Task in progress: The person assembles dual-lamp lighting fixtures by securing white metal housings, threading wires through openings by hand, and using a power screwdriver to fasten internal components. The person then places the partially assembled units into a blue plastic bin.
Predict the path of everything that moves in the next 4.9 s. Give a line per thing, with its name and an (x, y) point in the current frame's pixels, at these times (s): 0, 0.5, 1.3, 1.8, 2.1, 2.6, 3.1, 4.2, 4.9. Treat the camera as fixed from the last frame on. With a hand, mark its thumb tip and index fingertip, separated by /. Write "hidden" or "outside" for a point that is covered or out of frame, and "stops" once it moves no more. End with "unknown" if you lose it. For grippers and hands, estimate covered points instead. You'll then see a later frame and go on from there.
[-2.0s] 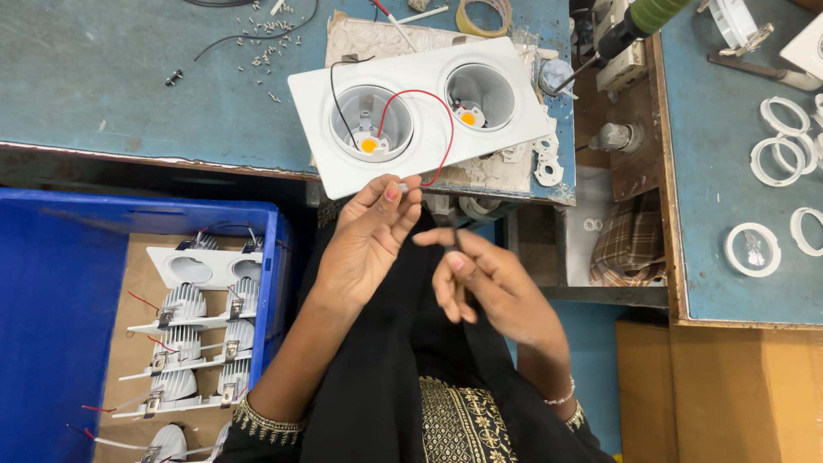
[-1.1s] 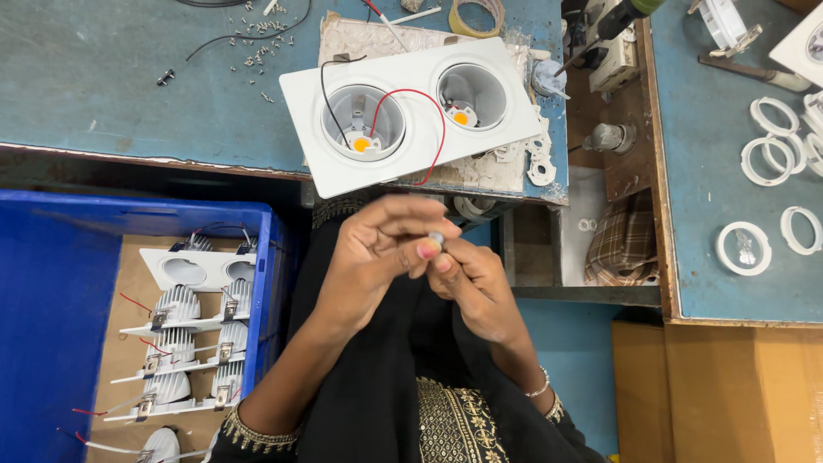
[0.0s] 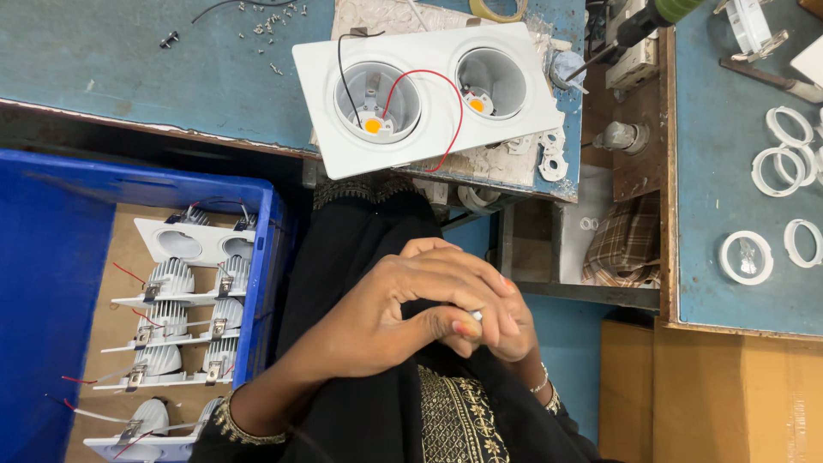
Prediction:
small gray plastic bushing: (476, 315) (428, 225) (467, 237) (441, 209) (419, 180) (395, 213) (420, 217) (466, 238) (447, 241)
thin dark metal tool: hidden hidden (464, 218) (437, 195) (429, 206) (476, 212) hidden hidden hidden
left hand: (482, 331)/(488, 336) (432, 234)/(449, 242) (454, 234)/(495, 240) (436, 210)/(441, 175) (419, 187)/(417, 161) (394, 213)/(391, 202) (410, 211)/(417, 220) (448, 245)/(455, 240) (443, 243)/(437, 239)
right hand: (458, 327)/(441, 283) (448, 254)/(426, 266) (488, 255)/(475, 287) (457, 226)/(441, 251) (436, 218)/(427, 248) (479, 222)/(468, 225) (467, 194)/(461, 194) (479, 238)/(465, 238) (450, 251)/(451, 236)

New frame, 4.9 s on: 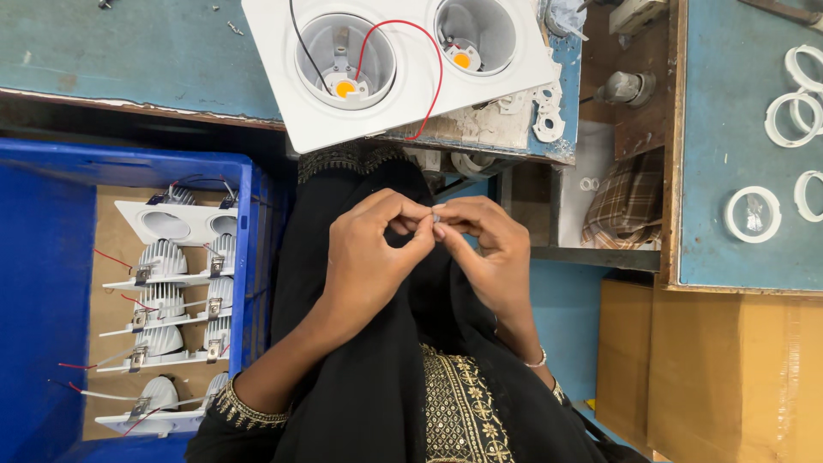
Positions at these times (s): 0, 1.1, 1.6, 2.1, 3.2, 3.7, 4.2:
white dual-lamp light fixture with wires: (404, 58) (404, 58) (404, 58) (404, 58) (400, 100) (401, 114) (394, 115)
small gray plastic bushing: (436, 219) (456, 220) (447, 222) (511, 183) hidden hidden hidden
left hand: (431, 222)/(424, 218) (432, 220)/(434, 210) (438, 225)/(441, 215) (339, 85)/(211, 38) (303, 46)/outside (320, 22)/outside (315, 7)/outside
right hand: (440, 229)/(441, 212) (462, 228)/(466, 216) (452, 226)/(453, 214) (512, 187)/(520, 176) (528, 189)/(509, 174) (513, 207)/(511, 199) (445, 17)/(442, 10)

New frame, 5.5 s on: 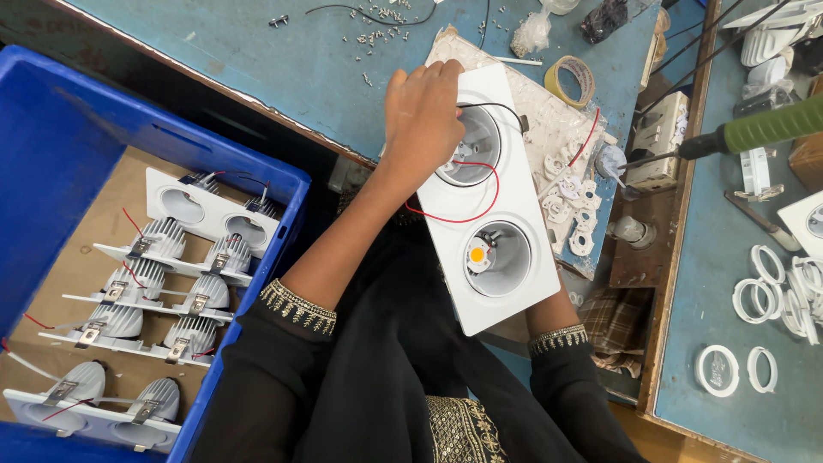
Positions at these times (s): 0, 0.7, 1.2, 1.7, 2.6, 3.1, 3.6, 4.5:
white dual-lamp light fixture with wires: (481, 201) (480, 198) (475, 207) (469, 220) (529, 268) (571, 322) (582, 336) (598, 340)
small gray plastic bushing: hidden hidden hidden hidden (529, 243) (512, 310) (525, 311) hidden
left hand: (447, 109)/(454, 85) (445, 106)/(455, 76) (451, 116)/(457, 89) (453, 141)/(442, 120) (466, 222)/(481, 218) (499, 290)/(505, 283) (512, 311)/(512, 307) (525, 329)/(526, 319)
right hand: (485, 168)/(481, 161) (482, 177)/(478, 169) (483, 171)/(479, 164) (479, 174)/(477, 163) (529, 250)/(534, 238) (508, 313)/(521, 309) (515, 321)/(531, 315) (522, 323)/(532, 319)

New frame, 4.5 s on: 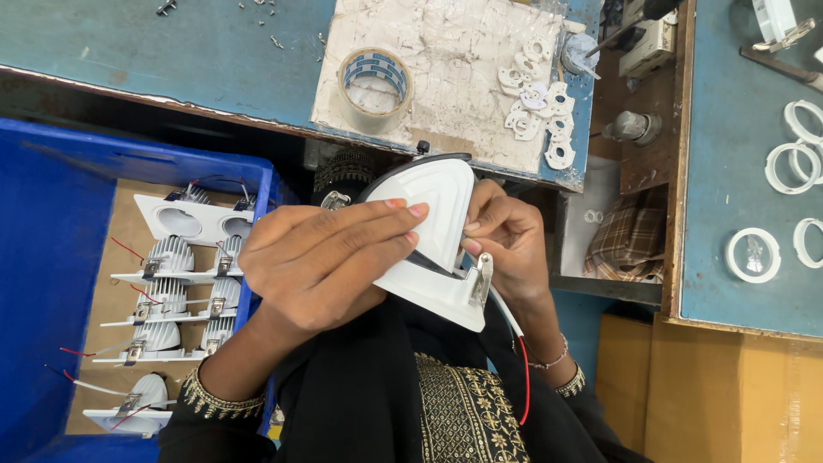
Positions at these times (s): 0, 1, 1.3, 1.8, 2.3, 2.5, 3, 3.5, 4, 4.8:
white dual-lamp light fixture with wires: (424, 244) (430, 233) (436, 236) (437, 249) (441, 258) (439, 258) (432, 247) (413, 184) (447, 28) (420, 42)
left hand: (412, 249)/(405, 239) (399, 236)/(410, 233) (415, 244)/(411, 239) (426, 263)/(419, 250) (424, 270)/(423, 266) (425, 269)/(424, 267) (412, 269)/(413, 253) (300, 134)/(290, 127) (326, 8)/outside (332, 27)/(320, 11)
right hand: (461, 243)/(474, 235) (467, 233)/(475, 223) (467, 240)/(478, 228) (468, 248)/(484, 238) (470, 255)/(487, 250) (471, 249)/(488, 244) (491, 250)/(484, 236) (487, 254)/(503, 219) (584, 24)/(573, 19) (418, 36)/(399, 16)

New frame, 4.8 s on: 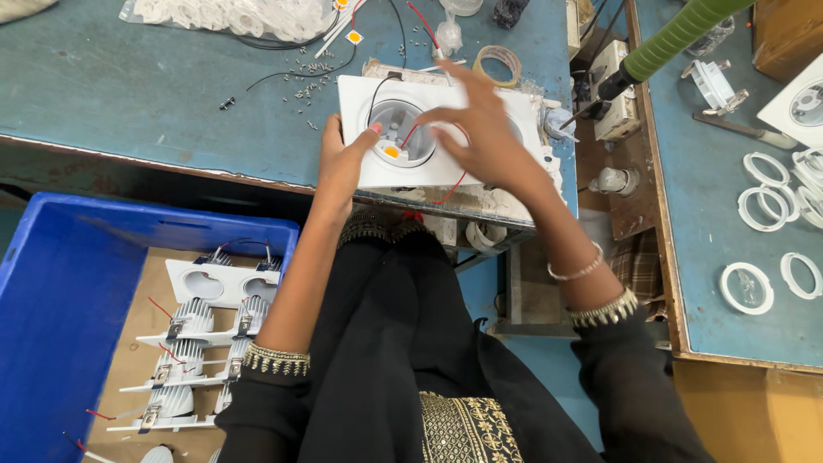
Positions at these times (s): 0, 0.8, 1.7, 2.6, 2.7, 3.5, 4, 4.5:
left hand: (377, 128)/(364, 118) (368, 130)/(346, 115) (352, 99)/(366, 100) (353, 101)/(371, 104) (354, 101)/(371, 104) (327, 107)/(368, 101) (384, 106)/(397, 109) (330, 49)/(333, 52)
right hand: (439, 130)/(426, 118) (464, 132)/(442, 138) (407, 143)/(407, 136) (405, 140)/(413, 140) (407, 141)/(414, 141) (403, 142)/(407, 140) (397, 141)/(404, 141) (405, 114)/(404, 86)

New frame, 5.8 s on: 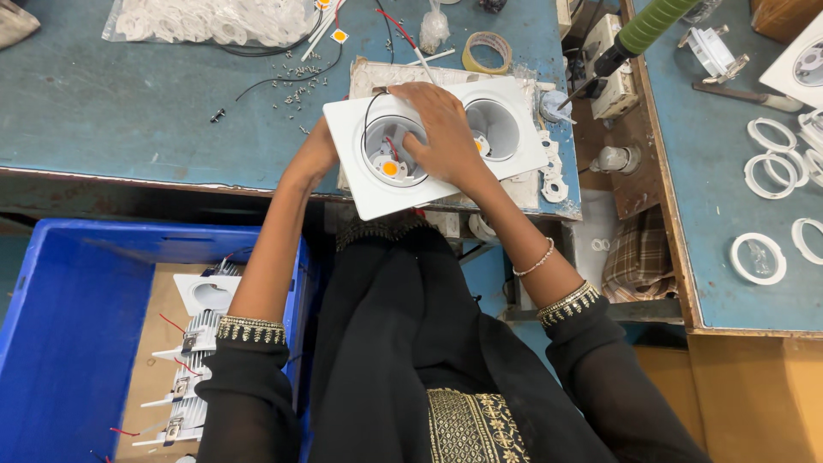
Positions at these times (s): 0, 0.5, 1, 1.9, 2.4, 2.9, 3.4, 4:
left hand: (365, 127)/(369, 108) (368, 130)/(364, 100) (368, 126)/(366, 103) (329, 124)/(335, 116) (363, 134)/(373, 131) (363, 133)/(361, 126) (360, 137)/(360, 117) (358, 135)/(356, 113)
right hand: (407, 139)/(395, 91) (406, 137)/(394, 93) (405, 137)/(393, 94) (386, 109)/(386, 88) (352, 88)/(363, 82) (357, 98)/(346, 70) (424, 71)/(431, 47) (402, 142)/(409, 142)

